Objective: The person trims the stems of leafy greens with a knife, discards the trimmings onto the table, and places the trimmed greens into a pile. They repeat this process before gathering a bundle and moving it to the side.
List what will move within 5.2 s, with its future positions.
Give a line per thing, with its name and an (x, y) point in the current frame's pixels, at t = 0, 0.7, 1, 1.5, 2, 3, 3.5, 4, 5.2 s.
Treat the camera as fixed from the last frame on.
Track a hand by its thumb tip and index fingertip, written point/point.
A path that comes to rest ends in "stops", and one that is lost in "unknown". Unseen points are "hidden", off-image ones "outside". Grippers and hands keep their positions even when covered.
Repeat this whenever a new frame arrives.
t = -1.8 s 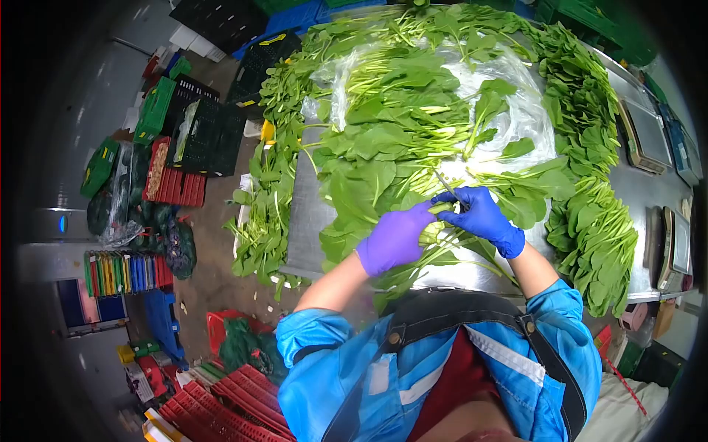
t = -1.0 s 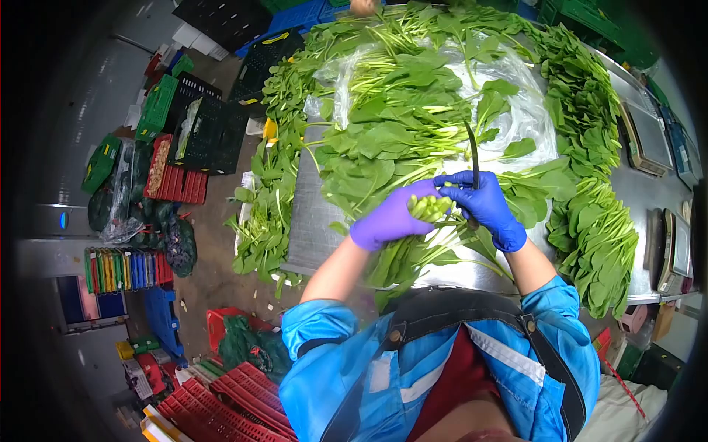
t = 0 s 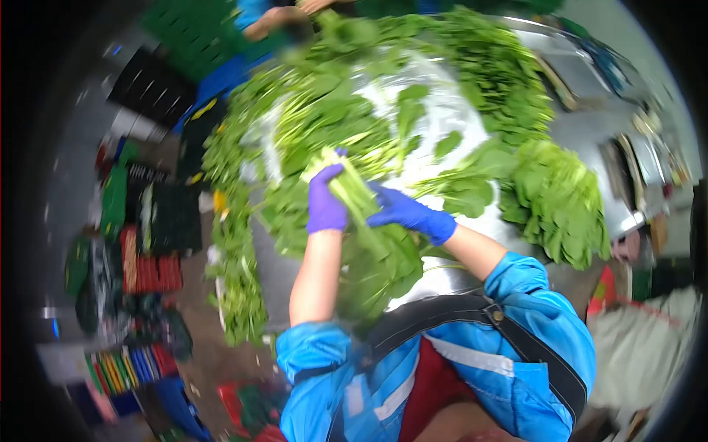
curved knife with wooden handle: (500, 175) (566, 183) (565, 173) (562, 154) (459, 175) (440, 207) (404, 251) (423, 213) (407, 221)
bunch of leafy greens: (371, 227) (551, 197) stops
bunch of leafy greens: hidden hidden hidden hidden (318, 244) (302, 273) (352, 280) (339, 262) (366, 270)
loose trimmed leaves: (370, 290) (370, 290) (376, 258) (313, 269) (276, 284) stops
left hand: (339, 166)/(342, 149) (455, 258)/(453, 226) (449, 293)/(465, 253) (341, 275)/(350, 265) (384, 264)/(386, 259) (355, 256)/(353, 245) (371, 255)/(368, 247) (300, 219)/(313, 210) (390, 234)/(386, 229)
right hand: (365, 224)/(356, 186) (557, 186)/(579, 179) (505, 172)/(514, 159) (559, 172)/(565, 156) (466, 189)/(455, 165) (431, 227)/(431, 208) (400, 252)/(388, 242) (404, 204)/(399, 204) (414, 230)/(400, 216)

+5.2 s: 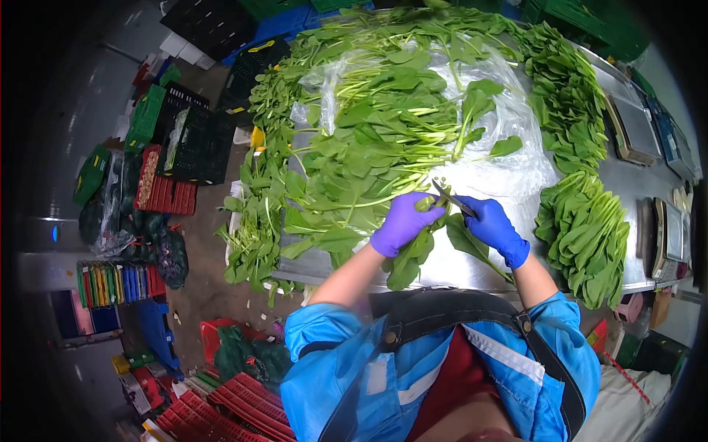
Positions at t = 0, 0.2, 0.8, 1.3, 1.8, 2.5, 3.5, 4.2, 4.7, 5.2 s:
curved knife with wooden handle: (460, 206) (470, 218) (484, 199) (466, 204) (446, 193) (447, 198) (490, 197) (451, 205) (459, 188) (464, 193)
bunch of leafy greens: (414, 241) (412, 244) (348, 222) (360, 209) (361, 199) (398, 217) (379, 233) (378, 215) (314, 213) (339, 217)
left hand: (444, 212)/(439, 207) (440, 218)/(439, 211) (381, 204)/(382, 197) (413, 204)/(416, 192) (410, 184)/(411, 179) (419, 202)/(421, 187) (402, 214)/(402, 202) (373, 187)/(383, 173) (273, 179)/(281, 163) (303, 178)/(312, 164)
right hand: (464, 217)/(454, 199) (468, 223)/(459, 213) (472, 196)/(478, 206) (456, 202)/(453, 202) (437, 197)/(435, 189) (449, 206)/(433, 184) (469, 210)/(459, 203) (428, 212)/(421, 190) (458, 200)/(456, 185) (454, 199)/(452, 194)

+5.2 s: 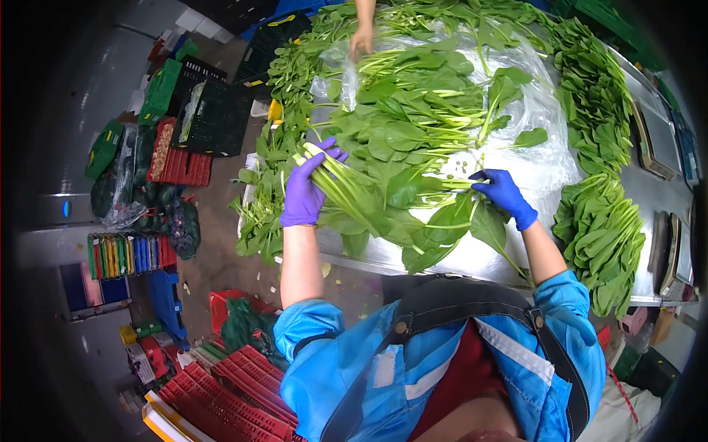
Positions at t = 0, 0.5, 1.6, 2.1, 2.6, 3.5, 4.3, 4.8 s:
curved knife with wooden handle: (486, 181) (496, 190) (468, 202) (503, 196) (489, 192) (472, 173) (475, 192) (482, 194)
bunch of leafy greens: (356, 197) (432, 223) (410, 208) (357, 197) (384, 200) (398, 202) (432, 221) (432, 227)
left hand: (321, 155)/(330, 140) (458, 214)/(457, 197) (445, 203)/(444, 188) (318, 167)/(316, 156) (397, 195)/(396, 180) (391, 190)/(389, 175) (450, 228)/(457, 210) (441, 230)/(454, 206)
right hand: (475, 186)/(474, 181) (476, 193)/(473, 203) (467, 208)/(458, 194) (495, 185)/(493, 195) (470, 182)/(468, 192) (473, 186)/(472, 173) (477, 202)/(468, 180) (460, 199)/(454, 192)

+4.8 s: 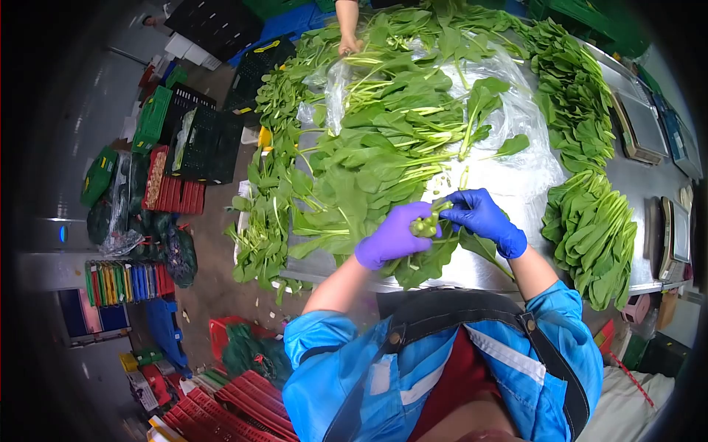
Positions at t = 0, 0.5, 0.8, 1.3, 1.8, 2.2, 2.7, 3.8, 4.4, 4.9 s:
curved knife with wooden handle: (465, 206) (472, 176) (448, 194) (452, 165) (458, 186) (454, 202) (458, 198) (481, 173) (505, 163) (468, 193)
bunch of leafy greens: (418, 241) (414, 232) (392, 219) (337, 214) (413, 234) (410, 239) (415, 235) (381, 218) (411, 235) (422, 244)
left hand: (427, 243)/(437, 219) (417, 219)/(422, 205) (391, 203)/(396, 187) (323, 189)/(319, 155) (430, 230)/(440, 202) (420, 231)/(426, 217) (424, 233)/(427, 221) (396, 213)/(398, 192) (425, 224)/(431, 209) (439, 243)/(446, 228)
right hand: (443, 212)/(438, 206) (445, 186)/(439, 189) (421, 196)/(413, 176) (445, 178)/(444, 169) (455, 200)/(444, 178) (459, 209)/(441, 197) (437, 202)/(431, 190) (462, 183)/(458, 181) (486, 170)/(462, 156) (476, 204)/(456, 181)

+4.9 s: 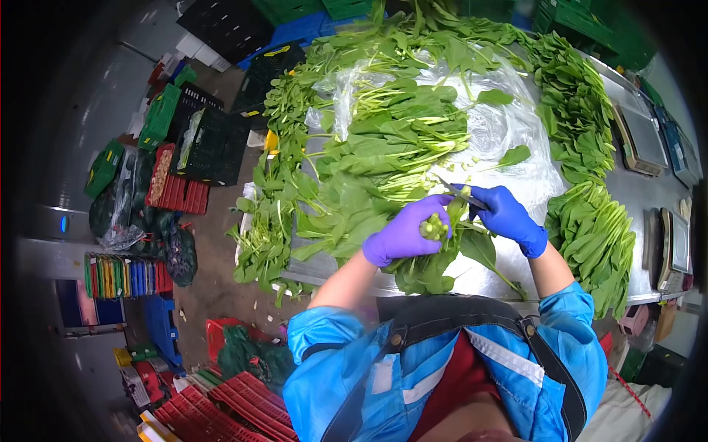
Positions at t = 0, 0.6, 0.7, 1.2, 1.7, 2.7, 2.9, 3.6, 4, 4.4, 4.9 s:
curved knife with wooden handle: (469, 199) (473, 205) (470, 199) (458, 192) (447, 186) (514, 201) (478, 181) (523, 187) (541, 190) (555, 193) (487, 196)
bunch of leafy greens: (424, 245) (422, 249) (419, 247) (417, 221) (428, 211) (388, 193) (435, 216) (606, 250) (597, 245) stops
loose trimmed leaves: (321, 238) (321, 238) (321, 238) (321, 238) (321, 238) (321, 238) (321, 238) (321, 238) (321, 238) (296, 232) (267, 223)
loose trimmed leaves: (427, 273) (427, 273) (427, 273) (427, 273) (427, 273) (427, 273) (427, 273) (427, 273) (436, 250) (346, 251) (266, 238)
left hand: (440, 245)/(447, 231) (429, 250)/(438, 238) (425, 247)/(434, 236) (385, 181)/(403, 147) (401, 154)/(410, 143) (342, 150)/(341, 132) (414, 155)/(414, 137) (458, 176)/(465, 171) (468, 255)/(475, 216) (356, 254)/(368, 246) (399, 163)/(395, 120)
right hand: (477, 210)/(458, 187) (458, 220)/(438, 193) (453, 216)/(440, 195) (436, 186)/(431, 158) (432, 204)/(420, 188) (510, 210)/(514, 174) (463, 207)/(465, 168) (611, 240)/(632, 233) (629, 230)/(651, 228) (546, 202)/(558, 187) (479, 208)/(483, 191)

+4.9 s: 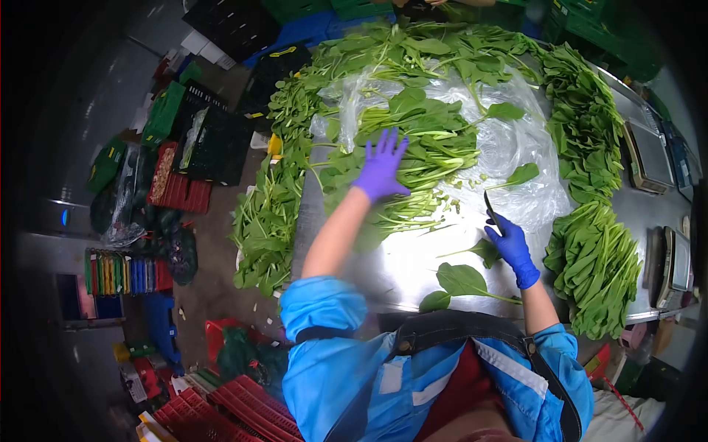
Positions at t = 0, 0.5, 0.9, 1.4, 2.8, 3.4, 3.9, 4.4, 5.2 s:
curved knife with wooden handle: (494, 219) (510, 238) (484, 260) (454, 266) (470, 260) (452, 259) (463, 256) (486, 275) (462, 259)
small bunch of leafy greens: hidden hidden (357, 274) (379, 284) (373, 255) (384, 285) (396, 288) (364, 279) (411, 289)
heap of untrimmed greens: (398, 177) (388, 195) (374, 221) stops
left hand: (406, 181)/(404, 137) (370, 231)/(381, 205) (413, 272)/(411, 256) (436, 270)/(436, 261) (425, 210)/(419, 203) (433, 268)/(430, 254) (435, 276)/(435, 270) (395, 245)/(389, 237) (442, 273)/(443, 254)
right hand: (486, 230)/(490, 213) (501, 246)/(503, 237) (474, 251)/(455, 255) (459, 272)/(450, 251) (462, 244)/(455, 239) (452, 265)/(442, 256) (441, 275)/(434, 264) (466, 269)/(469, 274) (464, 258)/(455, 241)

